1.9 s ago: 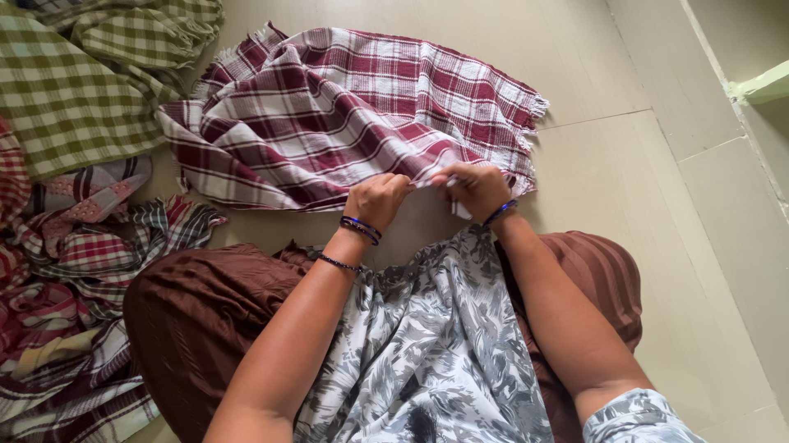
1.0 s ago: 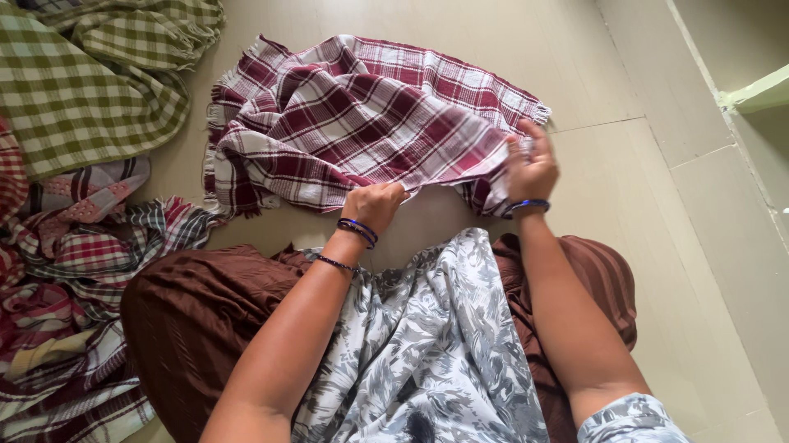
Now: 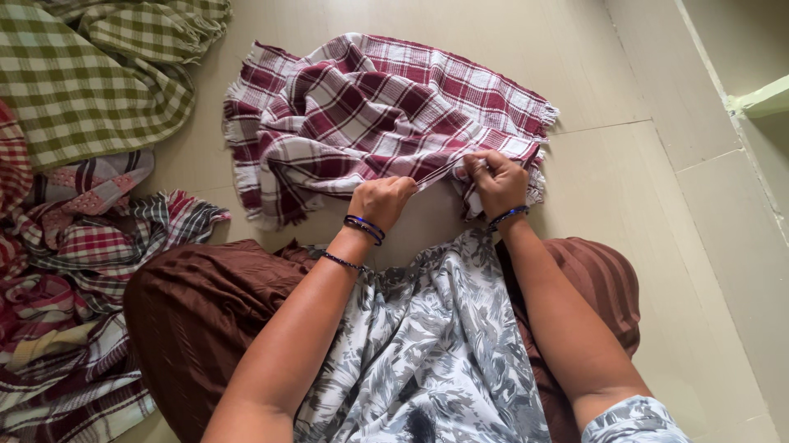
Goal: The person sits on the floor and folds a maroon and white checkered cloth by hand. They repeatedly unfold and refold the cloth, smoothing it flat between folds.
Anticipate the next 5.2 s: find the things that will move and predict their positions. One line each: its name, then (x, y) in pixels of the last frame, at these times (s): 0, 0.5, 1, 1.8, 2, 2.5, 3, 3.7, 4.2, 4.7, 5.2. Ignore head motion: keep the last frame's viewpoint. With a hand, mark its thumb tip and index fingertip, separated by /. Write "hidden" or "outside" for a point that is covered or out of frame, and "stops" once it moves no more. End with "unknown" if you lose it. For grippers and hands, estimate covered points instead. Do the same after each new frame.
maroon and white checkered cloth: (382, 117) (388, 123) (389, 122) (392, 121) (394, 121) (402, 121) (416, 121) (423, 124) stops
left hand: (412, 189)/(411, 189) (411, 183)/(427, 165) (405, 176)/(410, 171) (419, 193)/(414, 185) (408, 184)/(409, 180) (389, 179)/(396, 170) (373, 157)/(377, 148) (355, 146)/(352, 146) (387, 151)/(374, 160) (384, 154)/(375, 155) (377, 151)/(370, 151)
right hand: (471, 155)/(466, 155) (512, 136)/(507, 141) (500, 144)/(506, 133) (451, 183)/(437, 171) (465, 167)/(456, 158) (529, 142)/(526, 132) (553, 133)/(551, 128) (565, 132)/(562, 130) (567, 141)/(556, 153) (562, 153)/(556, 157) (566, 153)/(560, 157)

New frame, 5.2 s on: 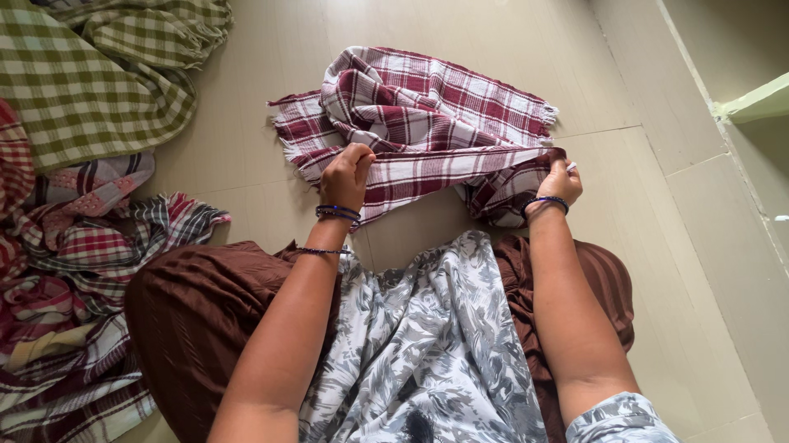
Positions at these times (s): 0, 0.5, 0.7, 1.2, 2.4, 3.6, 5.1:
maroon and white checkered cloth: (419, 129) (419, 130) (419, 133) (421, 133) (404, 144) stops
left hand: (373, 153)/(366, 153) (396, 183)/(381, 187) (380, 179)/(376, 171) (366, 172)/(377, 172) (245, 131)/(248, 146) (414, 183)/(423, 166) (428, 197)/(438, 183)
right hand: (559, 155)/(554, 159) (566, 155)/(558, 157) (567, 156)/(560, 158) (570, 153)/(563, 157) (419, 240)/(421, 250) (442, 184)/(439, 176) (445, 193)/(448, 172)

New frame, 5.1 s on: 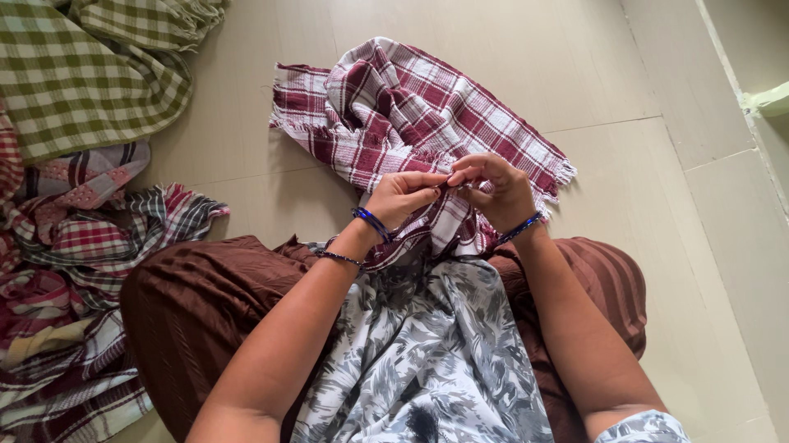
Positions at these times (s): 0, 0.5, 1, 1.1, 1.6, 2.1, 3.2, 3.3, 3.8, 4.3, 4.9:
maroon and white checkered cloth: (417, 135) (417, 134) (416, 135) (415, 135) (432, 137) (454, 142) (415, 155) (419, 158) (426, 156) (429, 152) (425, 149)
left hand: (436, 193)/(446, 178) (438, 203)/(451, 181) (431, 201)/(436, 180) (425, 199)/(427, 185) (375, 173)/(381, 164) (264, 149)/(272, 138) (534, 181)/(527, 161) (540, 188)/(530, 162) (507, 219)/(500, 214) (434, 200)/(426, 180) (414, 191)/(409, 167)
right hand: (454, 189)/(457, 168) (453, 190)/(450, 158) (458, 182)/(453, 171) (463, 174)/(462, 168) (542, 128)/(544, 125) (651, 119)/(647, 124) (558, 131)/(569, 127) (559, 131)/(570, 127) (593, 122)/(601, 119) (595, 130)/(604, 129) (592, 134)/(605, 137)

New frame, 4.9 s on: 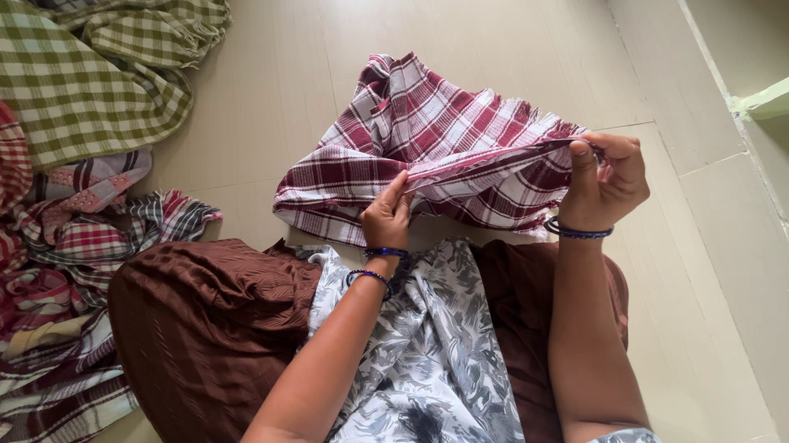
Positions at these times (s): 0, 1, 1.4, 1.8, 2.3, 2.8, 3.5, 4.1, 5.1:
maroon and white checkered cloth: (417, 153) (418, 151) (407, 155) (400, 151) (410, 152) (413, 151) (418, 145) (432, 143) (436, 143)
left hand: (408, 194)/(403, 171) (411, 193)/(408, 188) (425, 201)/(419, 199) (424, 201)/(420, 197) (420, 197)/(414, 187) (421, 197)/(416, 193) (424, 197)/(422, 189) (410, 190)/(411, 161) (400, 189)/(402, 191)
right hand: (574, 138)/(587, 141) (605, 130)/(600, 131) (531, 134)/(534, 136) (429, 212)/(425, 188) (470, 177)/(466, 165) (493, 164)/(492, 149) (445, 198)/(436, 186) (497, 149)/(500, 144) (520, 136)/(523, 141)

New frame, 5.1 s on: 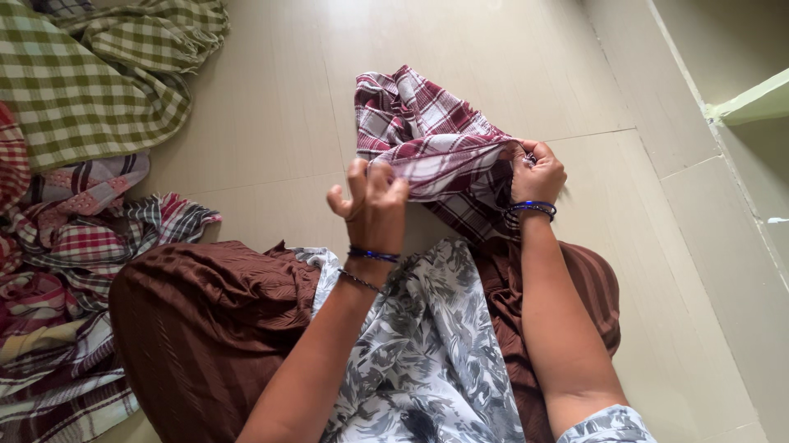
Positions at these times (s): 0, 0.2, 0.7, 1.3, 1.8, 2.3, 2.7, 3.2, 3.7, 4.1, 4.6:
maroon and white checkered cloth: (432, 148) (430, 146) (417, 152) (396, 161) (402, 127) (415, 39) (441, 16) (413, 18) outside (443, 25) outside
left hand: (398, 193)/(399, 195) (373, 176)/(369, 182) (323, 145)/(289, 151) (218, 132)/(159, 129) outside outside outside outside outside outside outside
right hand: (513, 140)/(517, 145) (512, 140)/(515, 141) (458, 193)/(454, 184) (603, 121)/(588, 116) (563, 146)/(594, 102) outside outside outside outside outside outside

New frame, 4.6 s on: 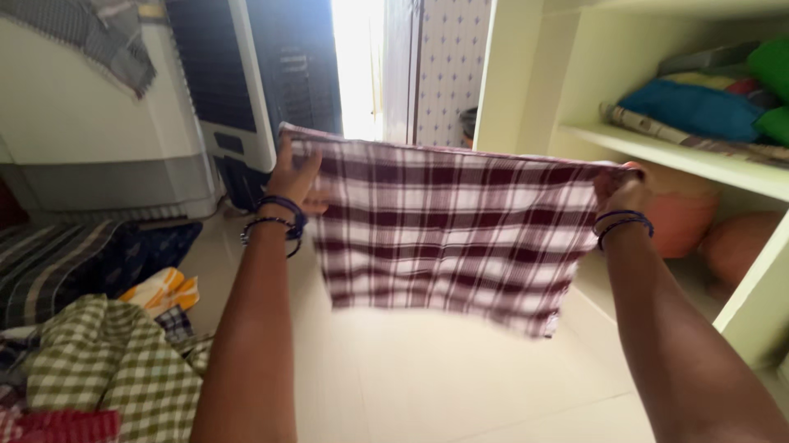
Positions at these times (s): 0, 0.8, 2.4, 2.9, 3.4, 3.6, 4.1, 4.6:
maroon and white checkered cloth: (444, 234) (478, 364) (475, 395) (466, 410) (453, 396) (456, 398) (453, 384) (442, 376)
left hand: (317, 158)/(281, 140) outside/(357, 425) outside/(382, 436) (396, 425)/(389, 425) (379, 433)/(386, 429) (379, 432)/(386, 429) (380, 438)/(386, 438) (376, 420)/(381, 419)
right hand: (630, 165)/(630, 163) (593, 436)/(591, 424) (534, 442)/(534, 433) unknown

